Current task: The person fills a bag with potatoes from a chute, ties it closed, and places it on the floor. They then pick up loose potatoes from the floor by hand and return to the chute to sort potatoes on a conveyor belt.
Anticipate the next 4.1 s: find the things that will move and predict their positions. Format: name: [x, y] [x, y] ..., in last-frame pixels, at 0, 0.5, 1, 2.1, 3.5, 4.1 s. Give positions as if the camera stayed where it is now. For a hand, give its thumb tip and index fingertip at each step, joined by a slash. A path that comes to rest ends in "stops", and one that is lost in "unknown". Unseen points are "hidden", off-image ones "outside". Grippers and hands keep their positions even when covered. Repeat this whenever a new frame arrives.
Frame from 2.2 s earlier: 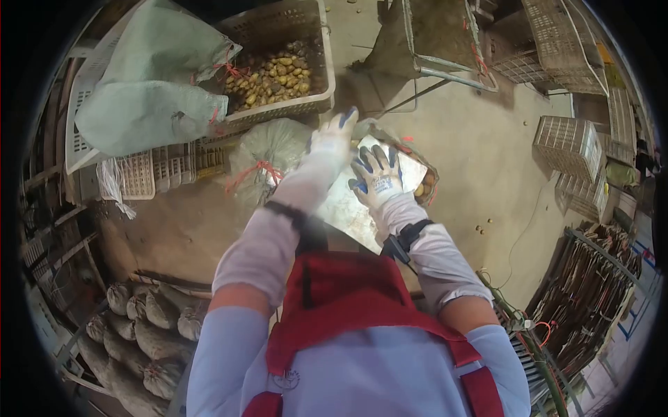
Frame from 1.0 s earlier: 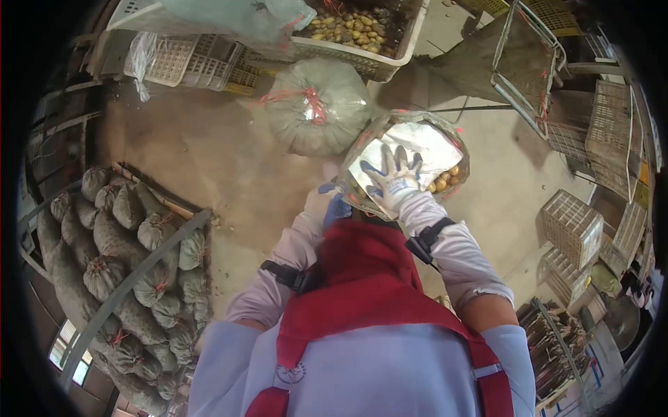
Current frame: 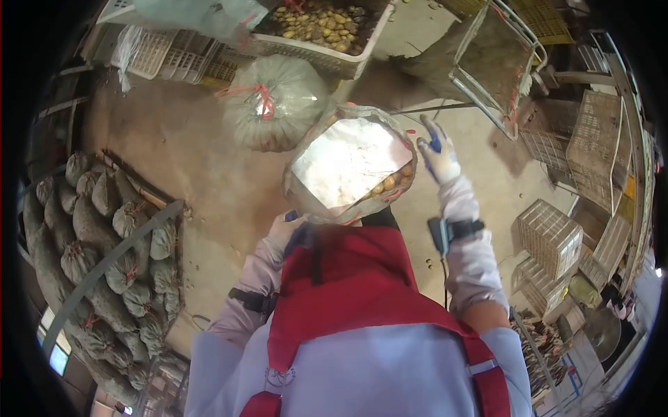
green woven potato sack with red drawstring: [352, 165] [343, 163] [339, 170] [289, 208] [289, 211] [293, 207]
left hand: [309, 213]/[308, 221] [286, 215]/[290, 205] [296, 219]/[306, 226] [269, 266]/[281, 261] [258, 254]/[257, 240] [325, 231]/[329, 215]
right hand: [409, 145]/[412, 123] [439, 122]/[431, 117] [410, 161]/[407, 137] [386, 227]/[372, 232] [376, 231]/[362, 207] [340, 241]/[315, 208]

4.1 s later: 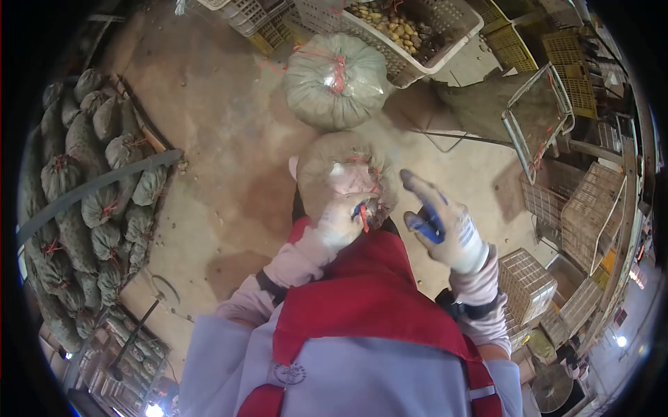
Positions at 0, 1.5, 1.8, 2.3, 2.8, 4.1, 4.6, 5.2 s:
green woven potato sack with red drawstring: [347, 179] [354, 177] [353, 178] [351, 178] [354, 168] [366, 171] [329, 186] [346, 173]
left hand: [366, 214]/[374, 199] [350, 199]/[362, 189] [346, 196]/[348, 197] [321, 185]/[318, 176] [318, 193]/[322, 194] [356, 181]/[363, 178] [366, 226]/[370, 228] [338, 189]/[346, 200]
right hand: [403, 221]/[395, 182] [360, 188]/[353, 181] [377, 190]/[371, 188] [382, 207]/[382, 198] [376, 175]/[373, 183] [398, 200]/[391, 200] [372, 215]/[368, 224] [384, 208]/[390, 221]

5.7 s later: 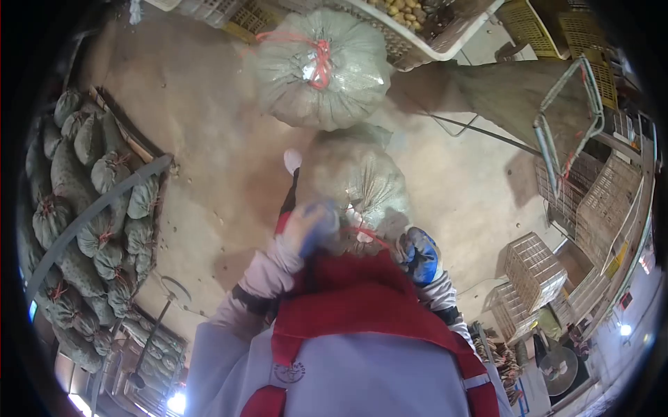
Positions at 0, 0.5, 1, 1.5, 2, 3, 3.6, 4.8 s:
green woven potato sack with red drawstring: [357, 196] [345, 194] [351, 186] [346, 184] [354, 185] stops
left hand: [329, 208]/[331, 225] [335, 225]/[331, 241] [328, 192]/[321, 194] [338, 204]/[332, 212] [373, 202]/[377, 190] [347, 215]/[361, 201] [338, 221]/[347, 219] [329, 198]/[332, 185]
right hand: [414, 236]/[412, 256] [403, 254]/[402, 276] [417, 208]/[408, 216] [354, 216]/[348, 195] [347, 216]/[353, 202] [358, 211]/[373, 182] [359, 224]/[367, 205] [372, 232]/[373, 211]

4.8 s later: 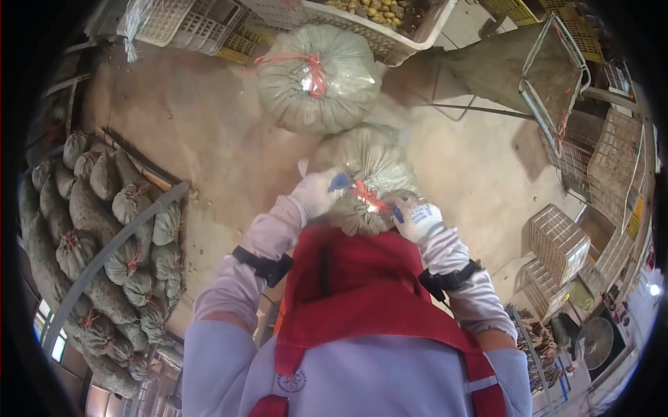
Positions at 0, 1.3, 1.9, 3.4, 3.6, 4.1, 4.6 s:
green woven potato sack with red drawstring: [365, 179] [406, 159] [406, 159] hidden hidden hidden hidden
metal stand holding an empty sack: [517, 73] [517, 73] [491, 83] [431, 104] stops
single potato: hidden hidden hidden hidden outside [496, 5] hidden
left hand: [344, 191]/[345, 180] [527, 115]/[516, 109] [504, 122]/[501, 119] [479, 5]/[475, 2] [471, 4]/[469, 2] [498, 4]/[496, 4] unknown
right hand: [388, 217]/[387, 198] [538, 211]/[534, 205] [574, 128]/[568, 123] [528, 20]/[527, 15] stops

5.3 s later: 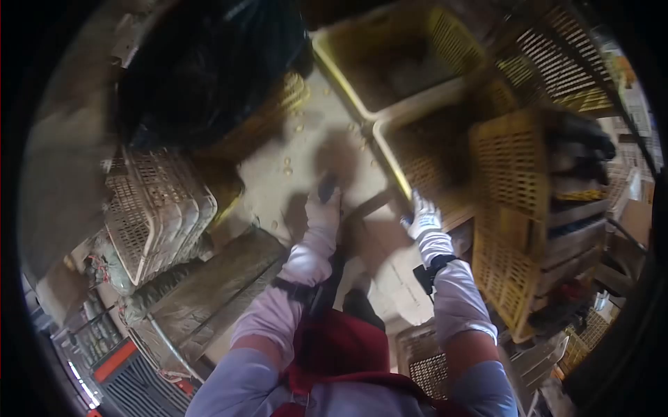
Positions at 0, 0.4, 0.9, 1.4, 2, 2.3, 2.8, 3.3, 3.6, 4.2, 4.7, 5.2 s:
large handful of small potatoes: hidden [352, 180] [364, 138] [364, 142] [366, 142] [355, 159] [327, 172] [352, 178] [333, 190] [332, 193] [352, 203] [364, 217]
small yellow potato: [325, 146] [325, 146] [325, 146] [325, 146] [325, 146] [325, 146] [325, 146] [325, 146] [325, 146] [325, 146] [324, 140] [357, 133]
left hand: [337, 191]/[329, 175] [351, 186]/[352, 178] [368, 145]/[368, 134] [365, 155]/[370, 146] [371, 156]/[369, 145] [359, 167]/[356, 159] [332, 174]/[332, 167] [294, 165]/[290, 156] [310, 186]/[306, 176] [279, 216]/[273, 211] [323, 155]/[327, 144] [359, 144]/[363, 134]
right hand: [404, 218]/[417, 190] [407, 207]/[419, 191] [406, 208]/[420, 194] [407, 208]/[420, 192] [407, 208]/[420, 192] [385, 207]/[394, 189] [362, 170]/[361, 164] [362, 169]/[350, 167] [341, 180]/[331, 181] [343, 185]/[328, 184] [359, 196]/[350, 194] [374, 212]/[362, 208]

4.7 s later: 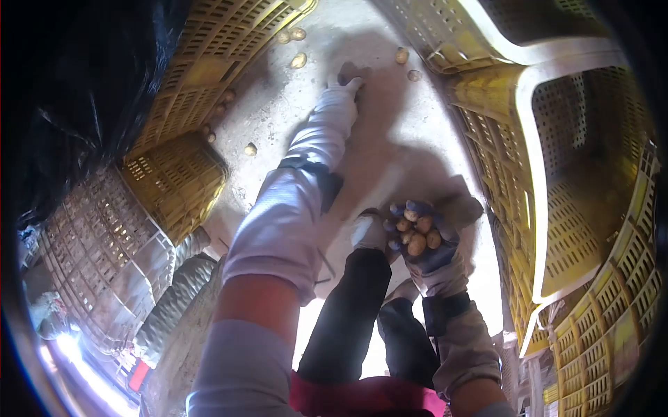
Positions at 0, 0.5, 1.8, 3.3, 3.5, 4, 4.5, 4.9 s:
large handful of small potatoes: [416, 231] [441, 272] hidden hidden hidden hidden hidden hidden
small yellow potato: [350, 77] [415, 65] outside hidden hidden hidden hidden hidden
small oval potato: [401, 56] [410, 59] outside hidden hidden hidden hidden hidden
small handful of potatoes: hidden hidden hidden [343, 14] [285, 31] [289, 43] [383, 172] [378, 157]
small dirty potato: hidden hidden hidden hidden hidden hidden [277, 54] [292, 80]
left hand: [348, 103]/[354, 83] [418, 86]/[426, 68] outside [347, 24]/[345, 14] [298, 32]/[291, 23] [294, 44]/[293, 33] [334, 124]/[321, 87] [321, 99]/[319, 79]
right hand: [433, 215]/[412, 210] [460, 258]/[438, 250] unknown

